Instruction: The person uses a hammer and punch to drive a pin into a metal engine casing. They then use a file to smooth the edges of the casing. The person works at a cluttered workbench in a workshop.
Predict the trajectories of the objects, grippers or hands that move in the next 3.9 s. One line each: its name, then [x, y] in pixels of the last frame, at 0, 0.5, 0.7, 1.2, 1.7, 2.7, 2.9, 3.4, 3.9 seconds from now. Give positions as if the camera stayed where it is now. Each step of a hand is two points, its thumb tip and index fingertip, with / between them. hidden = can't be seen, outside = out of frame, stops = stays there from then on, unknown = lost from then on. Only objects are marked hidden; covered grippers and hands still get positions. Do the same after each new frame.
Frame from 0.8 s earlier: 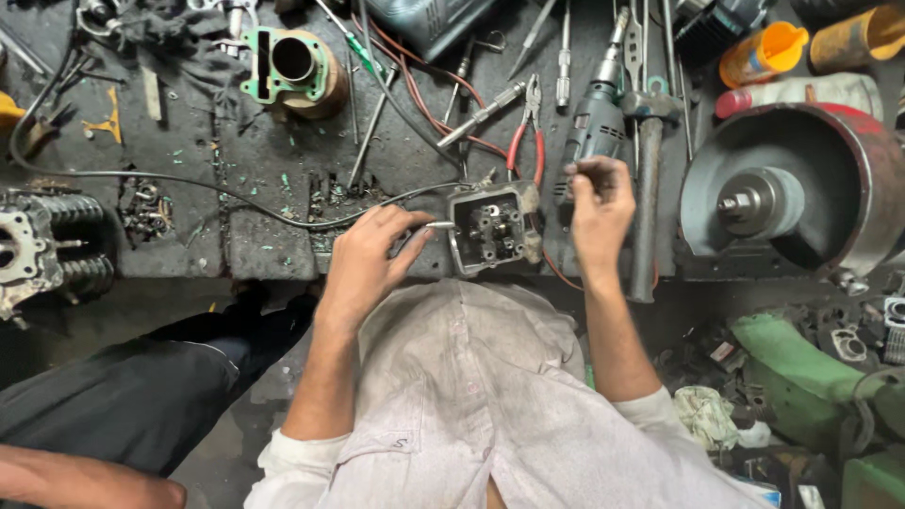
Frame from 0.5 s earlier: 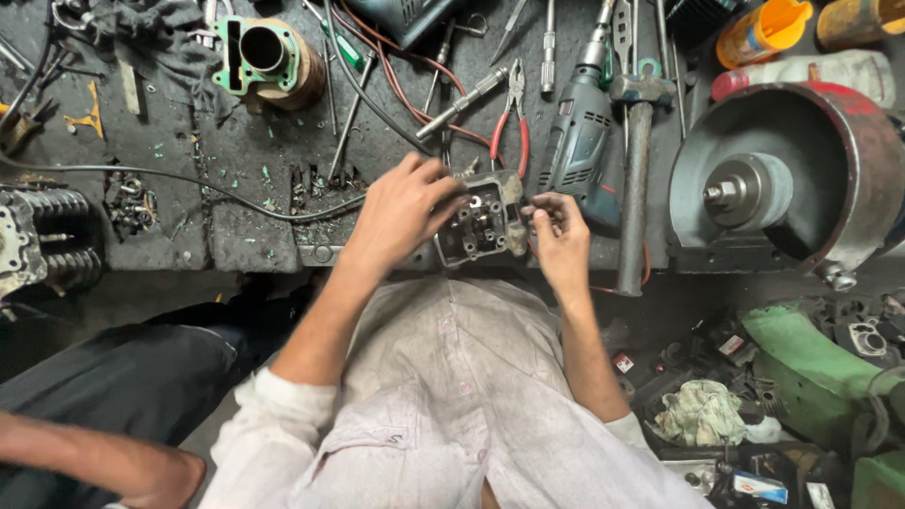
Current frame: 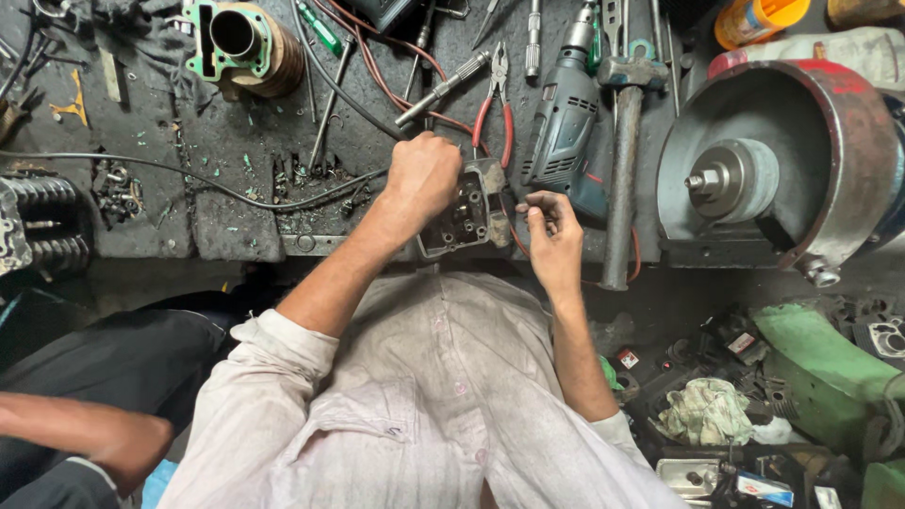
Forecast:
small dark metal part: [542, 215] [530, 209] [526, 202] [523, 166] [510, 150] hidden hidden hidden hidden
left hand: [445, 175]/[444, 169] [453, 170]/[453, 169] [453, 169]/[454, 167] [469, 156]/[468, 160] [476, 179]/[472, 163] [359, 166]/[360, 143] [336, 154]/[338, 137] [404, 168]/[421, 133] [319, 164]/[317, 148]
right hand: [533, 207]/[530, 199] [523, 204]/[517, 199] [517, 197]/[510, 191] [511, 165]/[510, 149] [500, 147]/[498, 133] [480, 173]/[486, 155] [478, 172]/[487, 154] [499, 122]/[509, 112] [463, 141]/[459, 131]

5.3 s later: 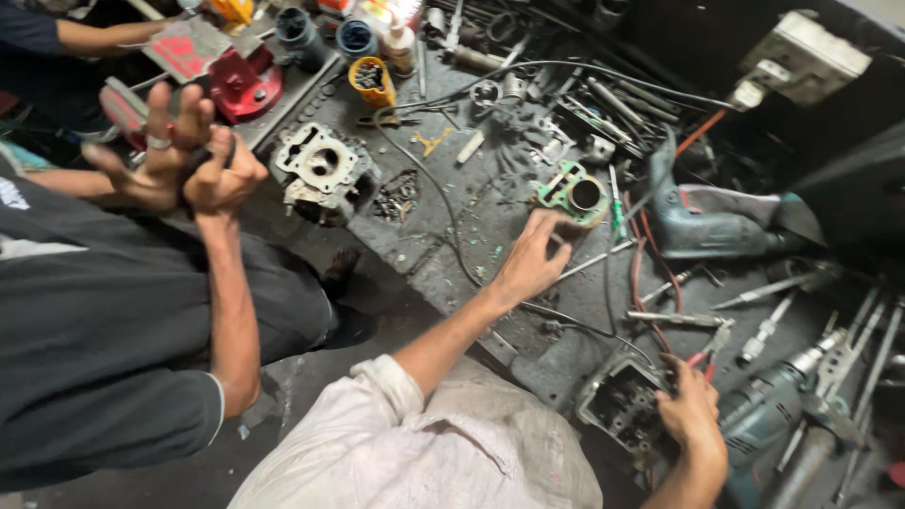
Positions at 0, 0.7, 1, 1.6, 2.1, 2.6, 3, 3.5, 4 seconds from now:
gray metal engine casing: [626, 403] [632, 412] [630, 423] [631, 421] [630, 404] [633, 396] [629, 387] [625, 376] [607, 390]
short steel pin: hidden hidden hidden hidden hidden [602, 386] [644, 413] [607, 365] [578, 326]
small dark metal part: hidden hidden [703, 434] [704, 432] [675, 426] hidden hidden hidden hidden
left hand: [568, 244]/[572, 218] [535, 170]/[541, 163] [532, 180]/[539, 166] [452, 24]/[446, 25] [573, 141]/[584, 131] [596, 393]/[608, 387] [645, 424]/[655, 409] [624, 421]/[652, 411] [592, 335]/[581, 309]
right hand: [656, 397]/[666, 356] [682, 416]/[702, 396] [688, 444]/[697, 420] [691, 432]/[706, 419] [673, 415]/[691, 408] [659, 394]/[691, 388] [625, 380]/[653, 363] [620, 387]/[636, 365] [636, 389]/[634, 363]

